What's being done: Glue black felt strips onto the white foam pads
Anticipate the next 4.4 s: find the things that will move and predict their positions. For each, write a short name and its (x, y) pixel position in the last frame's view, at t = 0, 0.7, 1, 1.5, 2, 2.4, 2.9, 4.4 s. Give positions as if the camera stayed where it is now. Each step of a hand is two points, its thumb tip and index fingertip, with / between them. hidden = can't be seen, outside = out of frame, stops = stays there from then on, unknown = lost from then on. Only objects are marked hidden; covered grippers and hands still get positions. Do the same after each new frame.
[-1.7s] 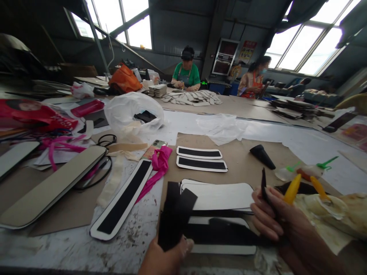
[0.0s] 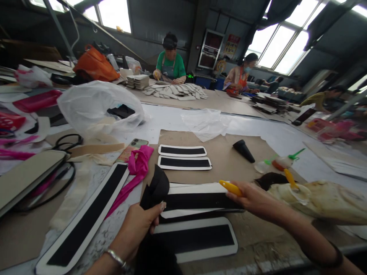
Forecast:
yellow-handled glue brush: (235, 189) (225, 186) (231, 181) (251, 181) (255, 180) (256, 200) (246, 238) (216, 174)
bundle of black felt strips: (155, 196) (158, 191) (158, 192) (157, 193) (135, 197) (122, 201) (113, 227) (151, 180)
black felt strip: (201, 201) (195, 198) (199, 198) (203, 196) (205, 195) (190, 207) (179, 249) (186, 171)
white foam pad: (201, 201) (201, 201) (202, 196) (205, 195) (204, 197) (189, 211) (178, 255) (186, 171)
white foam pad: hidden hidden hidden hidden hidden (177, 188) (177, 188) (192, 193)
left hand: (168, 199)/(158, 226) (170, 200)/(157, 227) (171, 200)/(159, 226) (170, 198)/(161, 226) (153, 195)/(143, 226) (145, 214)/(136, 227) (126, 247)/outside (161, 187)/(147, 201)
right hand: (228, 192)/(229, 195) (224, 189)/(229, 189) (228, 184)/(233, 184) (235, 175)/(235, 179) (237, 177)/(238, 177) (238, 185)/(237, 193) (229, 227)/(233, 238) (220, 159)/(210, 172)

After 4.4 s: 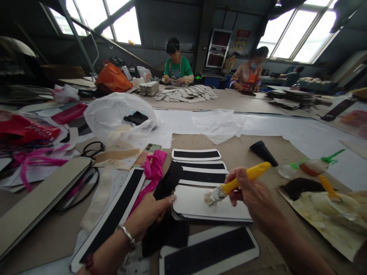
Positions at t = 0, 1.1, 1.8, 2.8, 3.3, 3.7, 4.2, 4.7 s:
yellow-handled glue brush: (236, 183) (273, 206) (217, 225) (261, 202) (288, 210) (201, 198) (228, 206) (295, 200)
bundle of black felt strips: (167, 187) (168, 194) (165, 196) (165, 195) (151, 190) (158, 186) (166, 216) (157, 200)
black felt strip: hidden hidden hidden hidden hidden hidden (197, 193) (275, 233)
left hand: (177, 194)/(164, 209) (179, 206)/(170, 226) (179, 207)/(170, 226) (177, 207)/(170, 225) (166, 198)/(156, 207) (171, 207)/(171, 230) (182, 226)/(185, 243) (175, 210)/(169, 218)
right hand: (242, 167)/(230, 180) (260, 199)/(260, 200) (209, 222)/(202, 211) (253, 195)/(251, 196) (274, 202)/(262, 195) (172, 189)/(184, 196) (205, 186)/(204, 190) (265, 203)/(257, 192)

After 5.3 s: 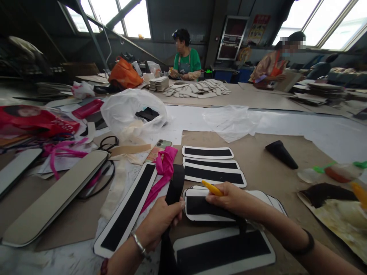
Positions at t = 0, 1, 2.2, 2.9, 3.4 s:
yellow-handled glue brush: (216, 190) (213, 193) (262, 200) (303, 204) (320, 249)
bundle of black felt strips: (174, 189) (179, 190) (182, 187) (174, 183) (160, 203)
white foam pad: (227, 206) (227, 206) (225, 209) (227, 205) (233, 239)
black felt strip: (218, 208) (221, 209) (225, 208) (227, 204) (232, 236)
left hand: (188, 201)/(184, 207) (197, 199)/(188, 210) (197, 199)/(181, 212) (193, 195)/(178, 216) (177, 224)/(166, 239)
right hand: (207, 198)/(217, 205) (210, 199)/(216, 208) (264, 201)/(268, 205) (282, 195)/(284, 216) (291, 233)/(293, 248)

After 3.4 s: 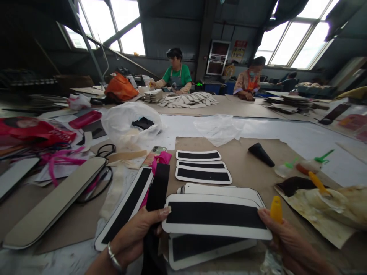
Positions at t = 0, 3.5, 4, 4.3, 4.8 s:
yellow-handled glue brush: (276, 215) hidden (221, 195) (211, 195) (225, 196)
bundle of black felt strips: (157, 192) (174, 189) (171, 191) stops
white foam pad: (216, 216) (202, 171) stops
black felt strip: (216, 215) (202, 171) stops
white foam pad: (221, 191) (220, 199) (211, 199) stops
left hand: (171, 207)/(163, 221) (186, 195)/(179, 212) (180, 198)/(177, 214) stops

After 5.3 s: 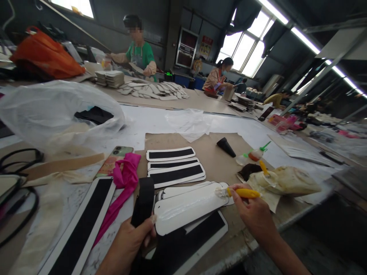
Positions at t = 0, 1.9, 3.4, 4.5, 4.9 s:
yellow-handled glue brush: (238, 192) (177, 204) (177, 195) (215, 186) (218, 185)
bundle of black felt strips: (143, 205) (131, 238) (146, 210) (151, 210) (151, 209)
white foam pad: (192, 206) (160, 249) (160, 249) (200, 205) (200, 204)
black felt strip: hidden (147, 206) (189, 212) (195, 206) (196, 205)
left hand: (159, 212)/(153, 237) outside/(154, 272) (163, 212)/(154, 231) (168, 212)/(152, 236) (168, 212)/(152, 237)
right hand: (232, 190)/(231, 189) (152, 213)/(163, 210) (170, 205)/(176, 208) (216, 190)/(217, 190) (222, 187)/(221, 188)

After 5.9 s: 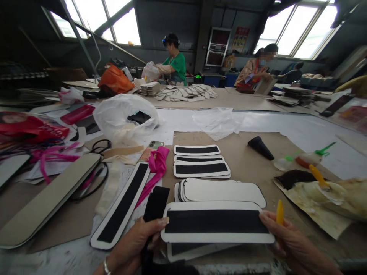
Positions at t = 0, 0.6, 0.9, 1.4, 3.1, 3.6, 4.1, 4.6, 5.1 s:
yellow-handled glue brush: (280, 218) (270, 230) (282, 225) (223, 181) (229, 210) (259, 200) (227, 191) (198, 198) (206, 204)
bundle of black felt strips: (155, 208) (158, 218) (147, 211) (172, 181) (176, 183) (175, 185) (174, 189) (172, 193) (175, 200)
white foam pad: (217, 222) (211, 227) (209, 232) stops
black felt strip: (217, 222) (211, 226) (209, 232) stops
left hand: (168, 217)/(153, 243) (170, 222)/(159, 253) (164, 213)/(154, 236) (186, 184)/(183, 181) (185, 191)/(179, 186) unknown
right hand: (259, 215)/(263, 226) (249, 222)/(251, 236) (262, 217)/(272, 232) (232, 171)/(219, 174) (231, 209)/(222, 204) (248, 196)/(246, 193) (219, 183)/(211, 189) (180, 191)/(186, 202) (188, 191)/(190, 199)

